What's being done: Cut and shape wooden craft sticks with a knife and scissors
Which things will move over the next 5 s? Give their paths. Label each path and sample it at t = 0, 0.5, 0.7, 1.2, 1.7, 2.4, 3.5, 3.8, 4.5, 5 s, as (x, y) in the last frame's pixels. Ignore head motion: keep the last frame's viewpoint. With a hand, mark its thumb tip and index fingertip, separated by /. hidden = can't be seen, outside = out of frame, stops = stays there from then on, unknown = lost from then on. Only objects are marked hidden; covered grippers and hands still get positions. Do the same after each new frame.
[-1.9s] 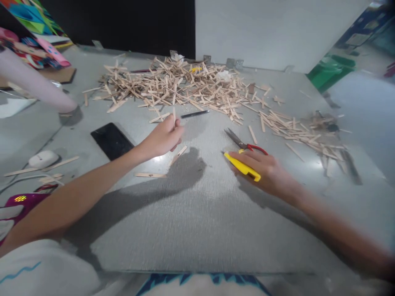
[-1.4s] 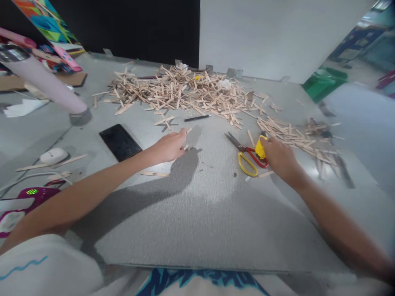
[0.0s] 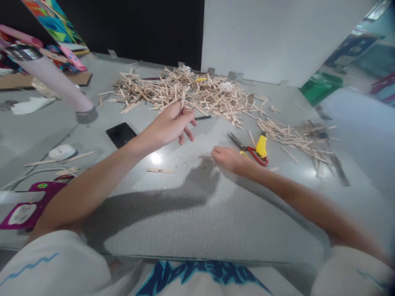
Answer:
notched wooden craft stick: (183, 104) (182, 103) (177, 103) (175, 100) (173, 114) (163, 99) hidden hidden (185, 108) (214, 145)
plain wooden craft stick: (207, 156) (194, 173) (185, 156) (169, 167) hidden hidden (211, 181) (214, 141) (213, 145) (215, 135)
left hand: (204, 110)/(188, 117) (195, 109)/(187, 116) (192, 109)/(183, 111) (191, 107)/(183, 109) (189, 95)/(179, 109) (179, 76)/(169, 101) (182, 98)/(178, 111) (186, 102)/(183, 113) (191, 117)/(189, 115) (221, 150)/(214, 152)
right hand: (218, 157)/(215, 162) (205, 171)/(204, 175) (198, 157)/(197, 163) (182, 164)/(180, 164) (209, 128)/(210, 120) (209, 128)/(209, 122) (220, 171)/(221, 175) (222, 142)/(221, 147) (231, 144)/(226, 146) (265, 145)/(259, 140)

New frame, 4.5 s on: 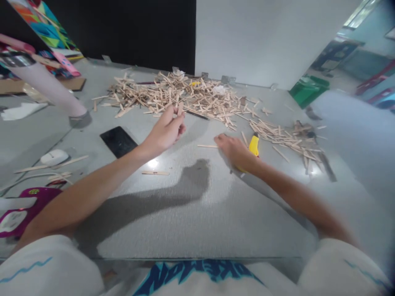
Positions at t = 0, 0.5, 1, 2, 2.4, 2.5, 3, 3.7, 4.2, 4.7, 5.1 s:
yellow utility knife: (254, 145) (253, 148) (248, 164) (240, 169) (240, 167) (240, 168) (240, 170) stops
notched wooden craft stick: (178, 111) (207, 147) (205, 152) (211, 156) stops
plain wooden craft stick: (207, 146) (209, 137) stops
left hand: (184, 120)/(182, 118) (213, 150)/(208, 153) (210, 153)/(210, 155) (214, 163)/(213, 162) (215, 162)/(213, 162) (215, 162)/(213, 162) (215, 165)/(214, 162) (215, 164)/(214, 163) (214, 169)/(215, 163) (211, 172)/(215, 164) (214, 166)/(213, 162)
right hand: (225, 145)/(219, 147) (257, 145)/(252, 141) (224, 157)/(224, 153) (219, 164)/(217, 160) (219, 163)/(217, 161) stops

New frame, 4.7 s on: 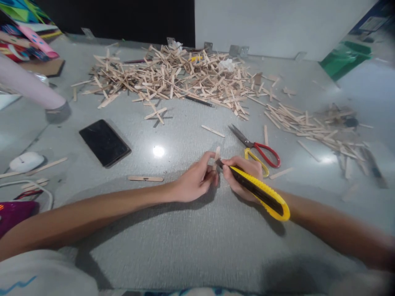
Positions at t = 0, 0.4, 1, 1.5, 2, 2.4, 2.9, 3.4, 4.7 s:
yellow utility knife: (257, 189) (256, 188) (254, 190) (254, 187) (257, 183) (263, 169) (249, 189) (259, 178) (256, 179)
notched wooden craft stick: (217, 159) (216, 156) (216, 156) (214, 156) (217, 156) (217, 155) (214, 153) (217, 151) (213, 151)
left hand: (217, 176)/(221, 166) (219, 170)/(219, 165) (220, 168)/(218, 165) (220, 166)/(217, 163) (220, 167)/(220, 163) (224, 165)/(222, 160) (222, 163)/(223, 154) (223, 161)/(223, 154) (222, 158)/(216, 153)
right hand: (224, 167)/(224, 170) (224, 168)/(223, 170) (224, 169)/(222, 168) (225, 167)/(223, 167) (225, 164)/(223, 165) (228, 157)/(225, 159) (220, 173)/(215, 168) (228, 164)/(223, 161) (227, 161)/(224, 156)

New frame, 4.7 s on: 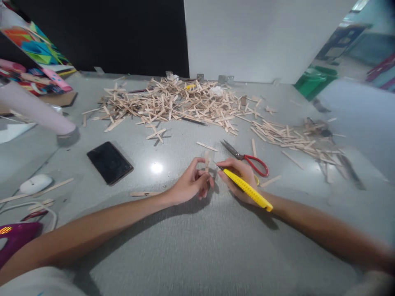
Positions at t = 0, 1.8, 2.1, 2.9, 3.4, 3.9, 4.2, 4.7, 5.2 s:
yellow utility knife: (246, 187) (229, 192) stops
scissors with red and yellow handles: (240, 157) (240, 157) (240, 157) (251, 163) (244, 211) (244, 212) (244, 213) (245, 216) (247, 206)
notched wooden craft stick: (207, 164) (181, 134) (182, 121) (186, 154) (193, 172) (191, 173) (193, 175) (197, 181) (201, 166)
left hand: (215, 171)/(211, 166) (185, 114)/(176, 133) (182, 127)/(188, 133) (181, 122)/(180, 145) (195, 144)/(189, 165) (193, 141)/(187, 165) (198, 145)/(188, 172) (203, 153)/(191, 179) (213, 138)/(211, 159)
right hand: (220, 173)/(216, 168) (215, 160)/(204, 154) (254, 154)/(242, 140) (239, 170)/(246, 174) (248, 225)/(238, 224) (247, 225)/(245, 235) (238, 226)/(249, 240) (232, 240)/(255, 242) (229, 223)/(256, 231)

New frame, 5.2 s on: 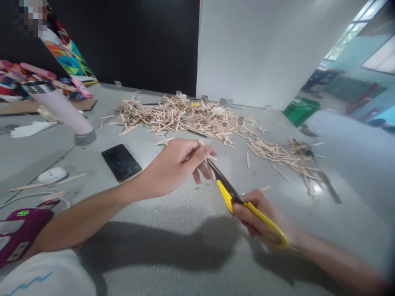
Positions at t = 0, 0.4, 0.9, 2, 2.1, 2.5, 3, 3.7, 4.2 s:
scissors with red and yellow handles: (240, 201) (236, 198) (238, 197) (236, 197) (236, 197) (235, 196) (237, 193) stops
notched wooden craft stick: (208, 164) (203, 160) (198, 163) (201, 163) (201, 163) (201, 163) (205, 149) (208, 147) (208, 147)
left hand: (219, 145)/(215, 161) (215, 143)/(216, 160) (215, 143)/(213, 161) (215, 143)/(213, 162) (214, 143)/(210, 165) (214, 144)/(211, 164) (212, 164)/(213, 165) (208, 157)/(211, 154) (210, 157)/(215, 150)
right hand: (226, 213)/(247, 225) (220, 209)/(247, 222) (231, 200)/(244, 226) (224, 200)/(244, 228) (224, 200)/(245, 229) (223, 201)/(246, 226) (225, 196)/(252, 229) (230, 194)/(244, 223) (235, 192)/(244, 224)

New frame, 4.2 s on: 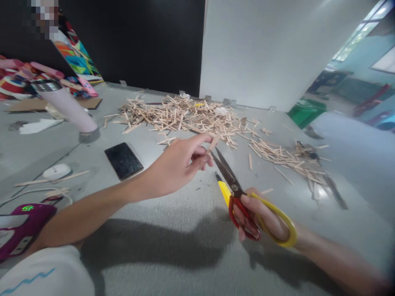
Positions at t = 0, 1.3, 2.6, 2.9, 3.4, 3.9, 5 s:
left hand: (211, 158)/(217, 151) (210, 160)/(211, 163) (204, 159)/(210, 164) (197, 153)/(208, 157) (209, 154)/(210, 153) (212, 160)/(214, 160) (215, 155)/(213, 158)
right hand: (237, 194)/(246, 227) (228, 199)/(247, 228) (225, 199)/(248, 231) (230, 185)/(247, 223) (243, 188)/(244, 229) (234, 193)/(249, 233) (233, 198)/(262, 234)

